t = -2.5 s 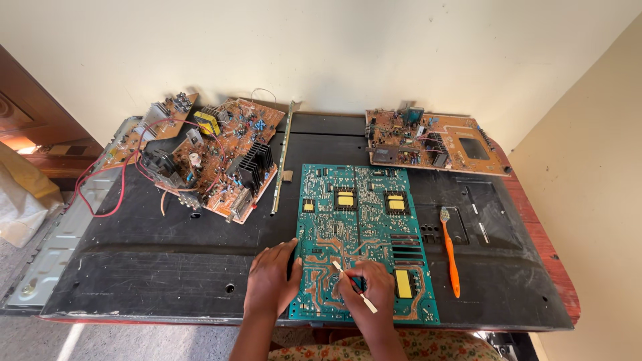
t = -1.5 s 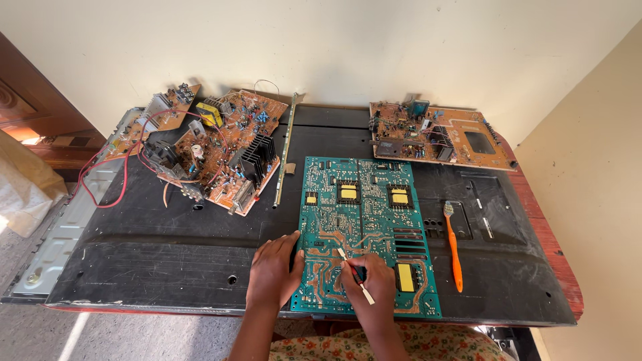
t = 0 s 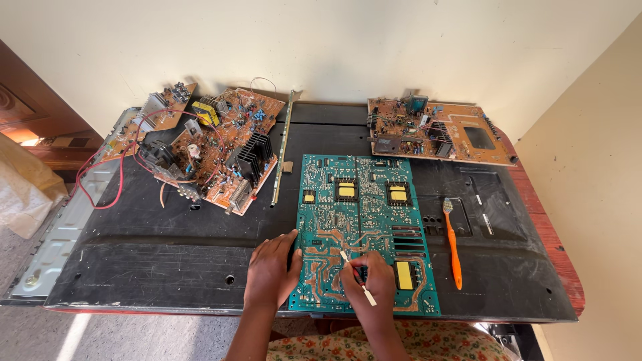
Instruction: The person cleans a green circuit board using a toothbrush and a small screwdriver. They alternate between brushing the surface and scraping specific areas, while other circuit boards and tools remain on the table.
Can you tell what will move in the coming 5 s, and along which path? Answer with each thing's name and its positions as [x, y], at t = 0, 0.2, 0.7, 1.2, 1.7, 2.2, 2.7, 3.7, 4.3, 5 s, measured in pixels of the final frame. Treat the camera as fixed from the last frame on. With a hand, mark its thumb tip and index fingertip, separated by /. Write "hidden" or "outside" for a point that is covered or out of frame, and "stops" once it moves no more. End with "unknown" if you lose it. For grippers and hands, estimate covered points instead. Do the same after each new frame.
small flat-tipped metal scraper tool with red and black grip: [357, 277] [358, 276] [357, 278] [355, 278] [345, 286] stops
right hand: [347, 263]/[353, 266] [347, 264]/[353, 267] [348, 266]/[355, 270] [346, 266]/[354, 268] [329, 283]/[334, 277] [328, 280]/[334, 273] [329, 283]/[333, 275] stops

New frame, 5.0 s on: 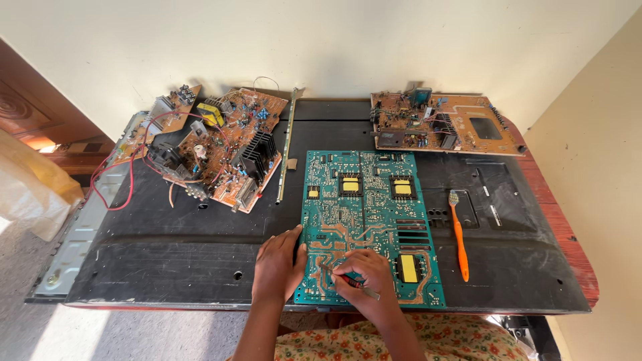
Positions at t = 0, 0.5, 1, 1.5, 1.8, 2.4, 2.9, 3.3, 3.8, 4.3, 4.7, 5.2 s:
small flat-tipped metal scraper tool with red and black grip: [350, 281] [349, 283] [370, 281] [423, 269] [421, 271] [416, 277] [414, 291] [399, 291] [395, 290] [406, 288] [408, 290] [413, 286]
right hand: [335, 279]/[339, 273] [337, 282]/[341, 274] [357, 269]/[364, 262] [416, 251]/[415, 248] [416, 254]/[412, 253] [412, 258]/[411, 256] [411, 273]/[406, 266] [399, 283]/[397, 272] [403, 281]/[401, 275] [398, 280]/[404, 274] [400, 282]/[403, 280] [411, 268]/[413, 264]

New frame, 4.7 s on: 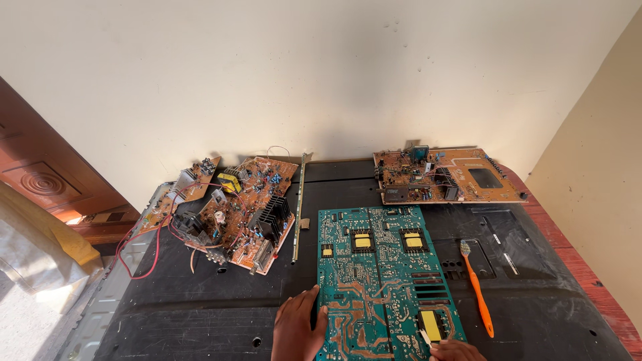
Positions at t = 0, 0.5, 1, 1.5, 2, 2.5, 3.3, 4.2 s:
small flat-tipped metal scraper tool with red and black grip: [435, 356] [441, 352] [450, 300] [456, 292] [434, 295] [437, 295] stops
left hand: [320, 308]/[314, 286] [320, 310]/[314, 289] [322, 313]/[315, 291] [322, 314]/[315, 291] [322, 316]/[317, 292] [326, 315]/[318, 292] [322, 321]/[320, 291] [323, 322]/[319, 292]
right hand: [426, 347]/[429, 344] [435, 330]/[437, 326] [439, 281]/[438, 276] [442, 273]/[439, 270] [423, 282]/[424, 280] stops

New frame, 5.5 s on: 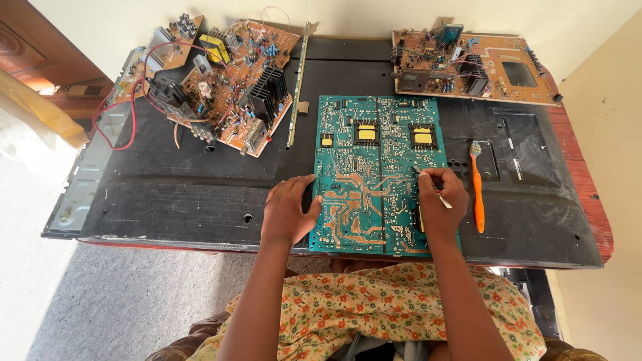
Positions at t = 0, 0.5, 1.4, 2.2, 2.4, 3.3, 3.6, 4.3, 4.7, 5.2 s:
small flat-tipped metal scraper tool with red and black grip: [433, 189] [446, 195] [374, 213] [376, 213] [379, 212] [381, 210] [381, 210] [381, 212] [377, 209] [373, 211]
right hand: [425, 173]/[425, 173] [435, 172]/[432, 171] [358, 207]/[361, 206] [359, 206]/[360, 204] [361, 205]/[363, 205] [365, 202]/[366, 201] [366, 203]/[368, 202] [364, 205]/[367, 203] [361, 202]/[363, 200] [357, 206]/[355, 202]

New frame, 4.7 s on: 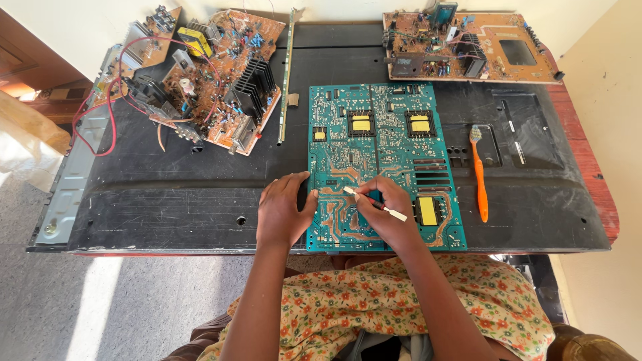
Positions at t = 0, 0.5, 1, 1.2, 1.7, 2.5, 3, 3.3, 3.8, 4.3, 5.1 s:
small flat-tipped metal scraper tool with red and black grip: [375, 204] [371, 207] [366, 203] [367, 204] [370, 194] [365, 196] [352, 208] [351, 209] [356, 208] [357, 204] [380, 287]
left hand: [313, 193]/[305, 175] [313, 193]/[305, 175] [313, 193]/[305, 175] [313, 193]/[305, 175] [313, 193]/[305, 175] [328, 203]/[310, 168] [326, 201]/[309, 167] [327, 202]/[310, 167] [327, 202]/[309, 168] [308, 191]/[311, 167] [307, 192]/[310, 168]
right hand: [359, 197]/[361, 195] [354, 202]/[352, 199] [353, 201]/[352, 196] [354, 202]/[352, 197] [356, 199]/[353, 192] [352, 197]/[347, 193] [351, 208]/[341, 196] [349, 211]/[340, 196] [351, 211]/[349, 188] [350, 193]/[352, 185] [361, 277]/[369, 258]

